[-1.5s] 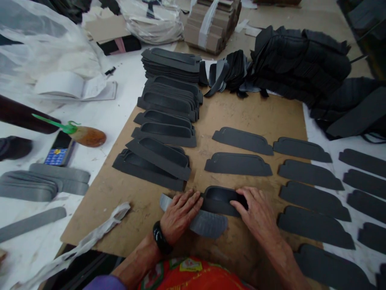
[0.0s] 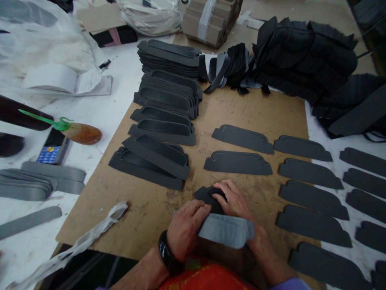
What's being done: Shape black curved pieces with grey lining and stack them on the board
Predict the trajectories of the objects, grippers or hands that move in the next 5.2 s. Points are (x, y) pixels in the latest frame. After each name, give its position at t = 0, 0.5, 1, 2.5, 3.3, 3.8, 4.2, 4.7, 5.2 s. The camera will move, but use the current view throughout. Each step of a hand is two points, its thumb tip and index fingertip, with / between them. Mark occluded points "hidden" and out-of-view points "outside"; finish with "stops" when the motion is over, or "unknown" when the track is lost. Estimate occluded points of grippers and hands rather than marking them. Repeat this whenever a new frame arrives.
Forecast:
bunch of grey lining strips: (218, 230) (216, 229) (216, 229) (209, 222) (211, 222) (216, 213) (214, 209) (214, 218) (207, 225)
black curved piece: (222, 209) (228, 214) (225, 211) (228, 205) (236, 211) (240, 211) (244, 214) (244, 215) (234, 213)
left hand: (202, 219)/(211, 207) (207, 220)/(216, 209) (208, 219)/(217, 207) (203, 216)/(216, 206) (198, 213)/(217, 204) (202, 203)/(218, 193) (204, 201)/(221, 192) (203, 208)/(217, 197) (198, 215)/(212, 203)
right hand: (217, 195)/(213, 188) (216, 195)/(214, 192) (214, 191)/(216, 193) (249, 225)/(247, 212) (243, 243)/(247, 230) (243, 241)/(246, 229) (255, 251)/(258, 237) (254, 246)/(256, 231) (238, 236)/(248, 219)

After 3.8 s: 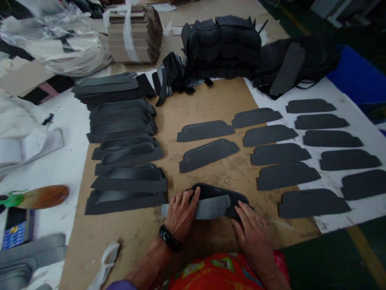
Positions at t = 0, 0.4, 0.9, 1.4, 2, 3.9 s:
bunch of grey lining strips: (201, 209) (198, 206) (200, 214) (195, 223) (203, 219) (65, 200)
black curved piece: (218, 196) (220, 197) (220, 198) (214, 200) (218, 200) (127, 197)
left hand: (187, 206)/(198, 189) (187, 203)/(199, 188) (187, 210)/(197, 194) (185, 219)/(194, 202) (192, 214)/(203, 199) (95, 199)/(115, 194)
right hand: (233, 220)/(234, 208) (246, 223)/(245, 210) (243, 219)/(241, 206) (229, 218)/(231, 199) (236, 219)/(231, 198) (203, 181)/(201, 168)

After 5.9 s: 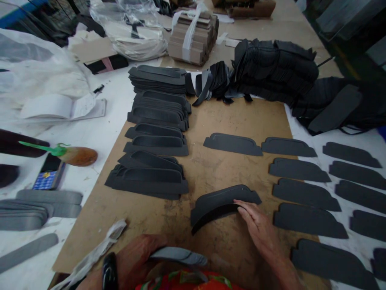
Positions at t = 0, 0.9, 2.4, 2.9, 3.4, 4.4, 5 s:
bunch of grey lining strips: (174, 255) (195, 238) (202, 229) (201, 229) (202, 228) (197, 242) (207, 226)
left hand: (166, 256)/(163, 267) (191, 233)/(199, 221) (190, 223)/(205, 209) (190, 224)/(205, 209) (189, 223)/(205, 209) (185, 234)/(201, 217) (198, 221)/(208, 205)
right hand: (241, 209)/(233, 205) (247, 198)/(245, 195) (246, 191)/(248, 195) (247, 190)/(247, 195) (247, 189)/(249, 191) (232, 212)/(232, 196) (234, 211)/(232, 196)

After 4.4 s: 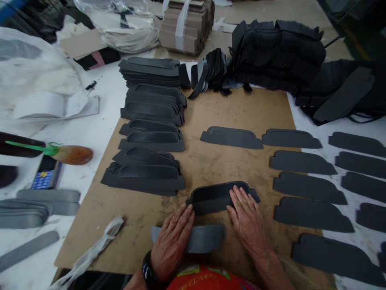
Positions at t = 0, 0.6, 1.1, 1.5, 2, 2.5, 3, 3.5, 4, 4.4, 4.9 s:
bunch of grey lining strips: (194, 239) (204, 222) (208, 217) (209, 216) (202, 227) (200, 226) (200, 222) (190, 179) (185, 177) (186, 184) (225, 172)
black curved piece: (220, 197) (221, 197) (220, 196) (219, 196) (221, 198) (224, 198) (230, 201) (235, 196) (237, 195) (226, 200) (233, 198)
left hand: (182, 231)/(198, 214) (195, 218)/(205, 201) (198, 209)/(209, 194) (199, 208)/(209, 193) (191, 219)/(202, 201) (190, 220)/(201, 202) (186, 219)/(195, 199) (202, 193)/(198, 185) (199, 190)/(197, 184) (192, 195)/(194, 189) (213, 181)/(214, 180)
right hand: (230, 207)/(231, 192) (232, 206)/(230, 192) (235, 205)/(228, 190) (237, 203)/(226, 186) (235, 209)/(240, 187) (245, 193)/(247, 185) (253, 196)/(258, 196) (266, 199)/(271, 197) (273, 209)/(276, 205) (252, 198)/(251, 188) (217, 206)/(217, 196)

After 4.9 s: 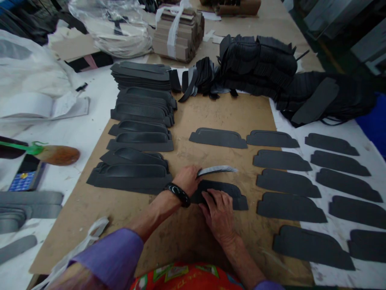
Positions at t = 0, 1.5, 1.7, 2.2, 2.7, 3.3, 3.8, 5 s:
bunch of grey lining strips: (211, 170) (216, 173) (216, 173) (216, 176) (208, 205) (208, 203) (205, 206) (178, 162)
left hand: (199, 178)/(201, 178) (204, 179)/(205, 179) (204, 178)/(205, 179) (201, 180)/(205, 179) (201, 203)/(208, 189) (202, 200)/(211, 187) (194, 201)/(206, 187) (188, 169)/(186, 169)
right hand: (204, 203)/(203, 193) (204, 204)/(205, 193) (200, 206)/(208, 186) (202, 202)/(208, 186) (209, 202)/(209, 186) (206, 205)/(208, 186) (224, 206)/(225, 189) (234, 198)/(239, 201)

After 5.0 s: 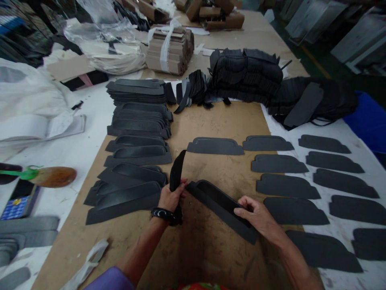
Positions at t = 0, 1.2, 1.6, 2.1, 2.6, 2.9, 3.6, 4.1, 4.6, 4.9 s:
bunch of grey lining strips: (177, 175) (170, 211) (165, 202) (178, 209) (175, 198) (177, 207) (168, 196) (204, 203) (205, 204) (202, 204)
black curved piece: (221, 209) (198, 228) (191, 217) (198, 233) (193, 213) (196, 220) (205, 205) (208, 192) stops
left hand: (188, 182)/(186, 181) (192, 220)/(184, 224) (190, 212)/(182, 214) (195, 216)/(188, 222) (196, 211)/(194, 206) (191, 216)/(196, 214) (180, 205)/(182, 197) (197, 197)/(207, 186) (196, 193)/(210, 185) (198, 194)/(210, 185)
right hand: (235, 208)/(241, 210) (212, 216)/(216, 220) (205, 209)/(216, 213) (208, 216)/(213, 216) (201, 207)/(209, 211) (201, 213)/(206, 215) (214, 191)/(214, 192) (217, 187)/(217, 189) (225, 184)/(221, 184) (222, 206)/(210, 192)

